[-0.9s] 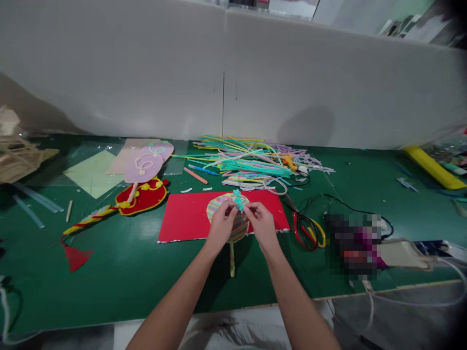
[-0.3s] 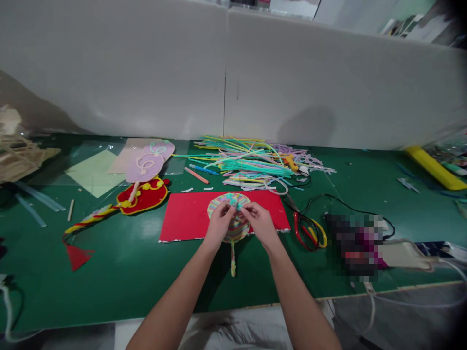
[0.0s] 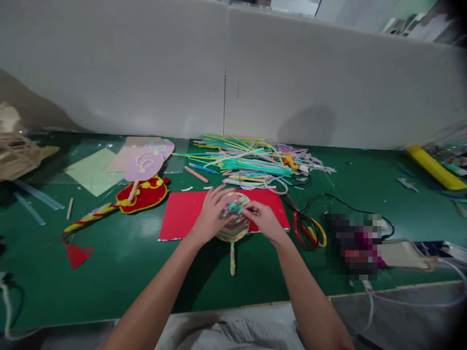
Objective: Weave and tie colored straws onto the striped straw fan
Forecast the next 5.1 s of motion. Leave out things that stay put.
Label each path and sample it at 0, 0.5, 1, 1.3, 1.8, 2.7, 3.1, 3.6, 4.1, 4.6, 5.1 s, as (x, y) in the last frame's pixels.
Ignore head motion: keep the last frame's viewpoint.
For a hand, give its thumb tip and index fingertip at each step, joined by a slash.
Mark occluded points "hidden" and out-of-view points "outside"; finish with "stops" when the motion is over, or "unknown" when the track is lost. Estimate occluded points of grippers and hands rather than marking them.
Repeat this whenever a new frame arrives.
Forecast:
left hand: (235, 215)/(238, 199) (235, 215)/(237, 206) (235, 217)/(238, 209) (235, 217)/(238, 211) (235, 215)/(239, 210) (235, 217)/(240, 212) (236, 218)/(240, 211) (236, 218)/(240, 214) (237, 218)/(240, 214) (236, 218)/(239, 215) (235, 217)/(237, 210)
right hand: (242, 212)/(243, 213) (245, 213)/(243, 206) (245, 216)/(241, 211) stops

